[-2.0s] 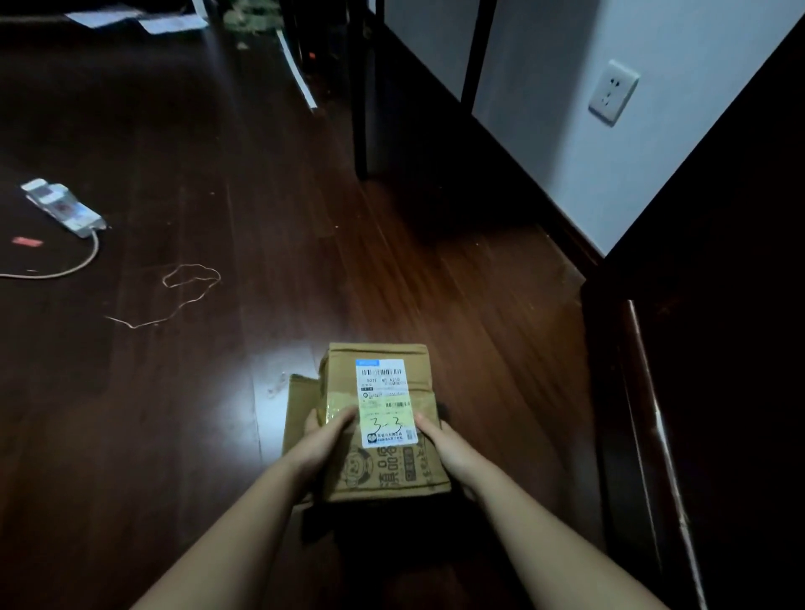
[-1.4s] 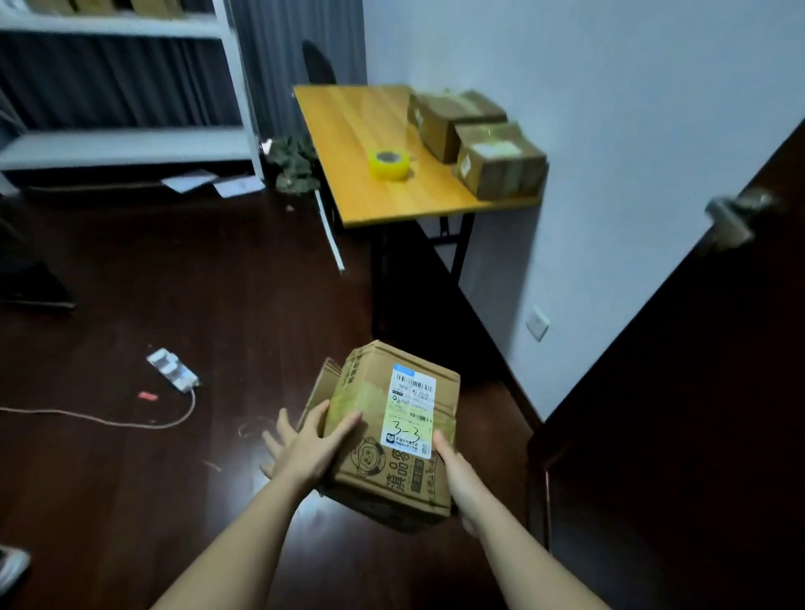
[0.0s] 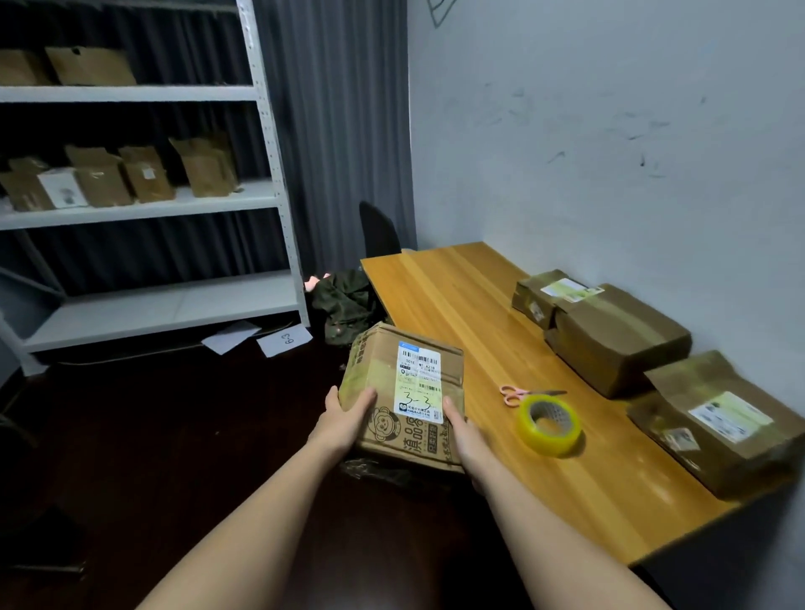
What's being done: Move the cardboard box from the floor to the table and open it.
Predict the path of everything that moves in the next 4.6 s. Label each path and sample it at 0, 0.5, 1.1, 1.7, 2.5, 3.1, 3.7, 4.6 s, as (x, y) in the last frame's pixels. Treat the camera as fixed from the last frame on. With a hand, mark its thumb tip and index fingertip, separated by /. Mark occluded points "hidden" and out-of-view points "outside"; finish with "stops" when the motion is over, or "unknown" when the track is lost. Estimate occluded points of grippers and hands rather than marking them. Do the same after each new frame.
cardboard box with 3-3 label: (402, 402) (396, 319) (392, 272) (416, 267) (431, 260) (426, 255) (428, 252) (435, 252)
left hand: (377, 378)/(336, 380) (373, 287)/(349, 290) (370, 233)/(368, 239) (398, 228)/(397, 235) (411, 211)/(415, 230) (405, 231)/(416, 222) (409, 221)/(420, 216) (419, 228)/(424, 229)
right hand: (444, 398)/(440, 421) (415, 299)/(422, 330) (396, 254)/(388, 269) (419, 247)/(419, 267) (427, 247)/(427, 262) (424, 240)/(420, 245) (428, 226)/(442, 226) (421, 231)/(428, 232)

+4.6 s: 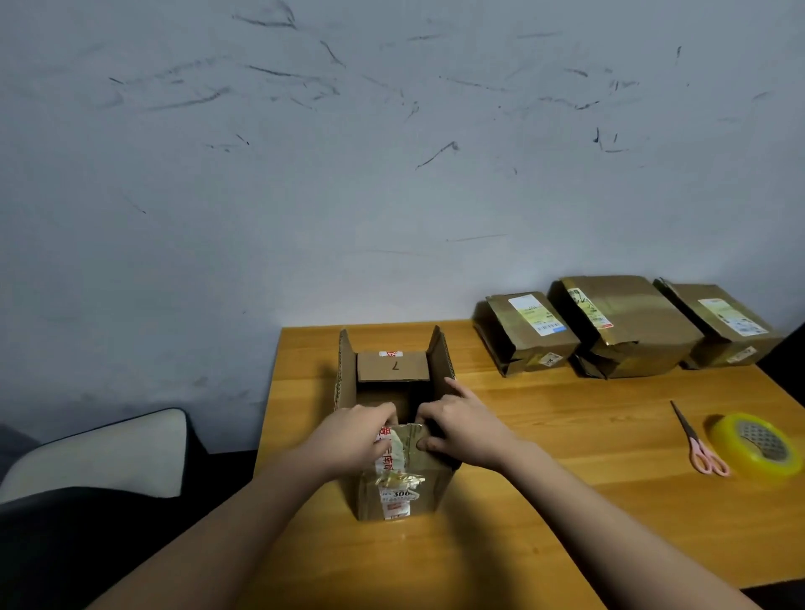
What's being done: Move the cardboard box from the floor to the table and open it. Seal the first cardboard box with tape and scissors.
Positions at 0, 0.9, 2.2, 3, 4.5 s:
cardboard box with 3-3 label: (398, 428) (394, 425) (347, 416) stops
yellow tape roll: (755, 447) (755, 447) (756, 440) (735, 448) (515, 477)
pink-handled scissors: (698, 445) (698, 445) (698, 445) (671, 462) (452, 534)
left hand: (393, 435)/(395, 424) (403, 432)/(403, 413) (736, 477)/(714, 433) (691, 455)/(660, 443) (481, 519)/(481, 499)
right hand: (417, 435)/(420, 421) (405, 430)/(409, 417) (767, 440)/(776, 420) (759, 438)/(766, 423) (523, 468)/(543, 453)

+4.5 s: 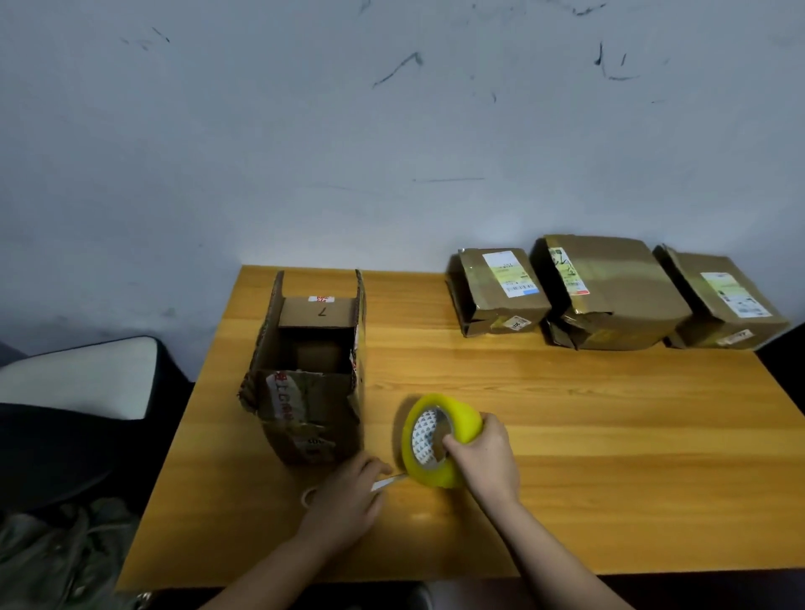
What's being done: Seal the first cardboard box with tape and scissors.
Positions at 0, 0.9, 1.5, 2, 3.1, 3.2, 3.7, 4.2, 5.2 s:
yellow tape roll: (439, 440) (487, 391) (487, 384) (488, 384) (490, 357) (496, 363) (479, 363) (478, 414) (483, 412)
pink-handled scissors: (358, 489) (367, 541) stops
left hand: (388, 479)/(395, 459) (450, 341)/(470, 337) (457, 338)/(459, 314) (448, 360)/(480, 341) (451, 329)/(460, 292) (457, 326)/(469, 294) (486, 383)/(471, 333) (494, 384)/(474, 371) (489, 388)/(469, 373)
right hand: (443, 434)/(471, 420) (460, 373)/(492, 280) (457, 371)/(488, 282) (495, 314)/(461, 308) (479, 354)/(485, 310) (487, 341)/(492, 319) (493, 309)/(494, 313) (483, 347)/(490, 348) (482, 351)/(479, 338)

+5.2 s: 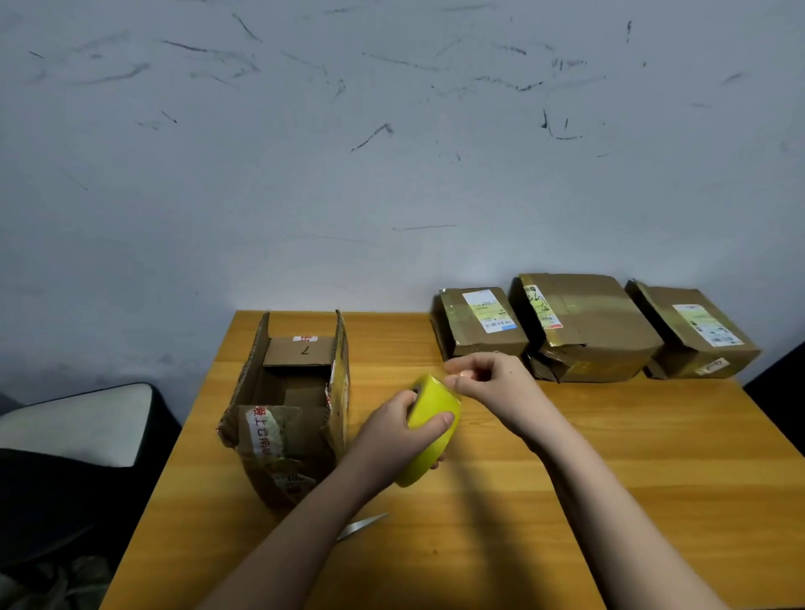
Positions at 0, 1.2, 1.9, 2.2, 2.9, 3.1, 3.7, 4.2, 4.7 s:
yellow tape roll: (426, 429) (426, 466) (428, 486) (428, 500) (424, 511) (423, 508) (415, 499) stops
pink-handled scissors: (352, 527) (352, 527) (352, 527) (352, 527) (352, 527) (352, 527) (325, 541) (361, 554) (393, 573)
left hand: (450, 414)/(435, 402) (448, 437)/(447, 439) (436, 457)/(419, 471) (428, 480)/(414, 483) (436, 454)/(437, 457) (432, 449)/(438, 460) (423, 431)/(431, 453) (424, 429)/(432, 449) (425, 423)/(431, 444)
right hand: (443, 380)/(442, 368) (463, 339)/(468, 341) (429, 407)/(434, 410) (430, 438)/(434, 437) (430, 440)/(435, 437) (429, 436)/(436, 417) (329, 557)/(316, 534) outside outside/(405, 604)

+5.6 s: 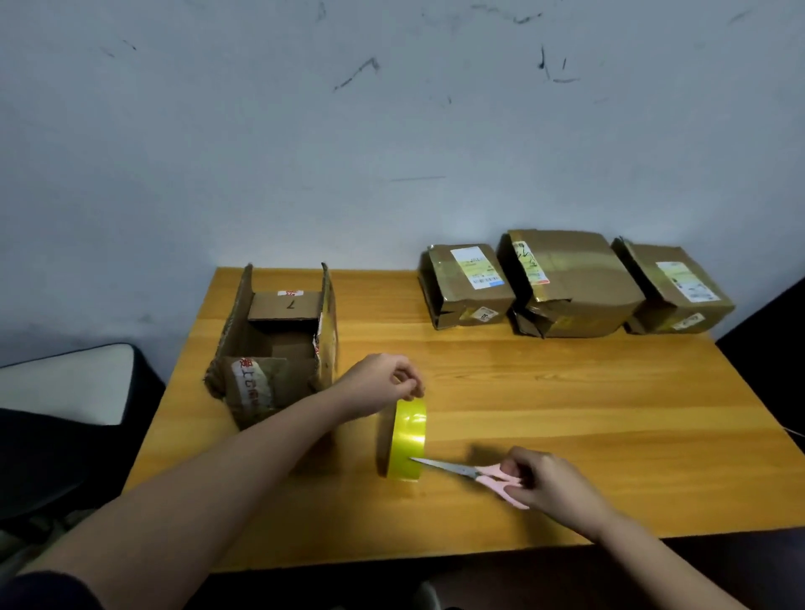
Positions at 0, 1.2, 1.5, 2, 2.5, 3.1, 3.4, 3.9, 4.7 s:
yellow tape roll: (407, 439) (408, 437) (405, 440) (406, 441) (407, 447) (409, 447) (410, 448) (390, 461) (388, 462)
pink-handled scissors: (478, 474) (459, 416) (456, 416) (453, 408) (486, 396) (451, 438) stops
left hand: (415, 382)/(423, 386) (414, 379)/(423, 383) (411, 429)/(399, 356) (414, 445)/(396, 364) (420, 460)/(397, 372) (423, 458)/(401, 373) (426, 455)/(407, 374) (428, 419)/(402, 354) (404, 365)/(422, 391)
right hand: (503, 493)/(511, 480) (466, 439)/(487, 419) (466, 437)/(485, 417) (468, 427)/(480, 406) (482, 421)/(501, 419) (451, 447)/(465, 460) (424, 439)/(418, 445) (415, 463)/(401, 467) (432, 350)/(419, 367)

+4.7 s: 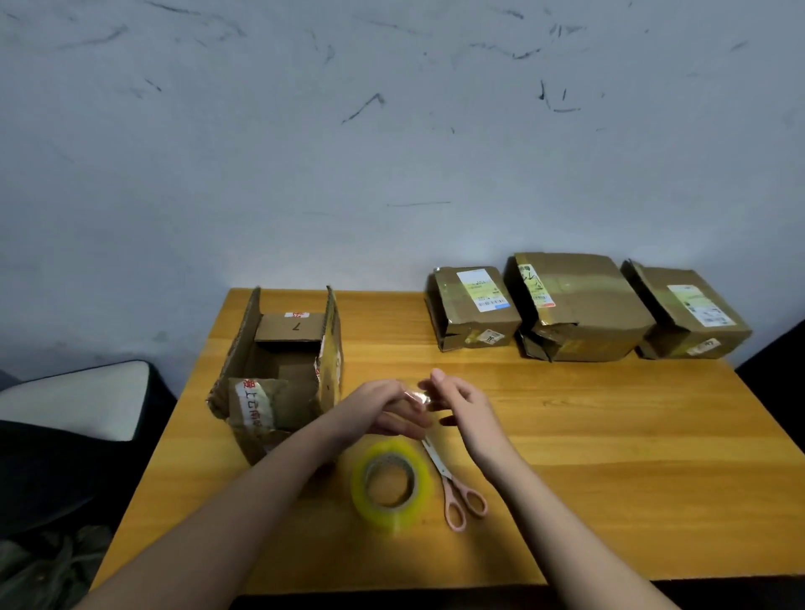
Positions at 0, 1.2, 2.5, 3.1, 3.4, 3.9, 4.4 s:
cardboard box with 3-3 label: (280, 375) (280, 375) (266, 391) (273, 388) stops
cut strip of clear tape: (419, 397) (329, 373) (303, 346) (319, 342) (314, 342) (289, 362) (279, 377)
left hand: (403, 389)/(420, 415) (332, 374)/(324, 325) (251, 380)/(272, 359) (279, 383)/(287, 382) (276, 381)/(299, 376) (268, 380)/(284, 362) (273, 414)/(287, 357)
right hand: (430, 374)/(418, 390) (334, 334)/(321, 329) (288, 378)/(298, 339) (309, 379)/(322, 339) (309, 379)/(318, 342) (296, 398)/(288, 355) (290, 398)/(278, 360)

